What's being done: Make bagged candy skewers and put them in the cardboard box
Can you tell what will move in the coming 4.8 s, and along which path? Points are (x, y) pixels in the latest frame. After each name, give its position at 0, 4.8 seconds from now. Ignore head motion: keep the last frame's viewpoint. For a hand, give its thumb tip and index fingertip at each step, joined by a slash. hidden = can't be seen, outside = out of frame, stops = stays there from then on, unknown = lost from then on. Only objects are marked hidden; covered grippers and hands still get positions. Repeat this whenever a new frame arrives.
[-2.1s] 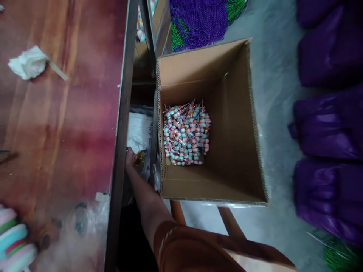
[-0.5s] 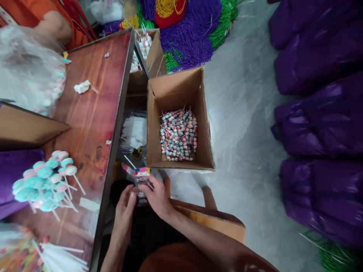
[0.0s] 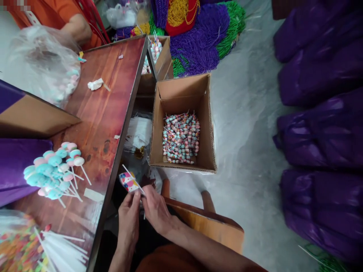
stack of printed clear candy bags: (131, 184) (134, 194)
left hand: (140, 192)/(140, 187) (109, 202)/(113, 201)
right hand: (144, 195)/(139, 198) (136, 161)/(140, 164)

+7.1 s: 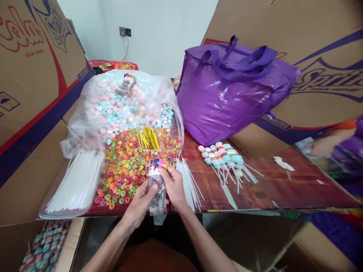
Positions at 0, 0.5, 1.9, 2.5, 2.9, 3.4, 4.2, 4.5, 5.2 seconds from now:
stack of printed clear candy bags: (157, 186) (162, 202) (172, 140) stops
single printed clear candy bag: hidden hidden (171, 164) (172, 161) (173, 171) (169, 168) (173, 169) (165, 166) (163, 162)
left hand: (159, 184)/(162, 179) (167, 199)/(170, 196) (175, 165)/(175, 166) (177, 165)/(173, 163) (170, 167)/(175, 171) (177, 170)/(172, 169) (173, 166)/(167, 166) (162, 161)/(158, 163) (159, 157)/(158, 160)
right hand: (161, 168)/(162, 177) (167, 188)/(159, 181) (187, 148)/(182, 154) (194, 166)/(182, 170) (183, 176)/(176, 172) (183, 176)/(180, 171) (191, 173)/(192, 185) (244, 164)/(243, 165) (220, 194)/(216, 193)

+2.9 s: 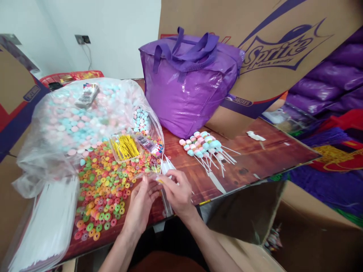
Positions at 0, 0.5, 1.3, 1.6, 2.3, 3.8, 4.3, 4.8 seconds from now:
single printed clear candy bag: (153, 178) (149, 175) (153, 175) (146, 174) (144, 169) (135, 171) (139, 173) (138, 173)
pastel marshmallow candy skewer: hidden hidden hidden hidden (181, 173) (161, 187) (159, 187) (157, 186)
left hand: (147, 175)/(156, 176) (156, 176)/(152, 176) (152, 173)/(147, 173) (141, 170)/(138, 172) (138, 166)/(137, 169) (127, 167)/(129, 171) (140, 171)/(139, 171) (142, 172)/(147, 174)
right hand: (165, 180)/(157, 178) (164, 180)/(161, 175) (172, 174)/(176, 186) (219, 150)/(219, 151) (202, 189)/(197, 189) (179, 202)/(177, 209) (176, 200)/(174, 209) (165, 207)/(166, 203)

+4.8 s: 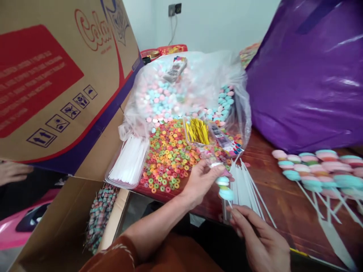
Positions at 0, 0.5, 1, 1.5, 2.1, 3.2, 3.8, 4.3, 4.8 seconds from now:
single printed clear candy bag: (214, 162) (207, 162) (207, 161) (210, 163) (208, 161) (205, 158) (213, 158) (209, 158) (212, 160)
pastel marshmallow candy skewer: (225, 187) (222, 184) (218, 181) (219, 182) (218, 179) (211, 174) (217, 173) (218, 177) (218, 180)
left hand: (227, 165)/(222, 168) (214, 164)/(216, 169) (217, 164)/(218, 169) (215, 163)/(217, 169) (216, 165)/(217, 169) (216, 167)/(216, 170) (226, 174)/(226, 177) (212, 161)/(210, 160) (220, 168)/(219, 166)
right hand: (234, 215)/(231, 210) (225, 208)/(223, 207) (238, 207)/(228, 209) (234, 202)/(220, 200) (234, 203)/(226, 192) (229, 196)/(218, 189) (228, 193)/(217, 188) (233, 199)/(223, 196) (232, 196)/(224, 202)

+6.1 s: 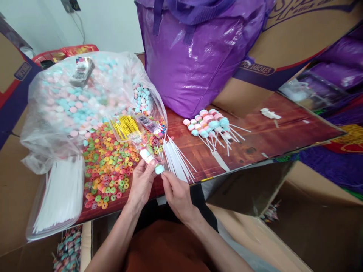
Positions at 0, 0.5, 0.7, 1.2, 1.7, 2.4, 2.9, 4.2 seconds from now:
single printed clear candy bag: (142, 150) (142, 150) (141, 150) (141, 148) (151, 144) (155, 143) (150, 147) (151, 149)
pastel marshmallow candy skewer: (154, 163) (151, 161) (150, 162) (151, 163) (156, 154) (159, 155) (158, 157) (157, 159)
left hand: (156, 160)/(156, 158) (140, 152)/(149, 152) (142, 150)/(146, 150) (146, 154)/(149, 152) (148, 159)/(148, 158) (156, 161)/(158, 160) (158, 167)/(160, 168) (157, 164)/(158, 165)
right hand: (165, 177)/(159, 176) (162, 174)/(157, 176) (162, 175)/(158, 177) (161, 174)/(162, 180) (164, 166)/(162, 174) (166, 176)/(161, 166) (169, 173)/(163, 166) (166, 173)/(161, 170)

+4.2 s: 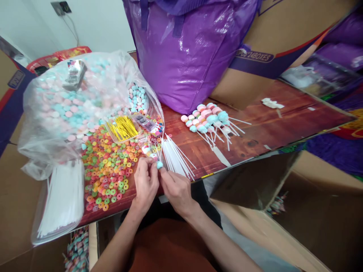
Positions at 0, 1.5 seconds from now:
left hand: (154, 164)/(156, 165) (151, 150)/(156, 151)

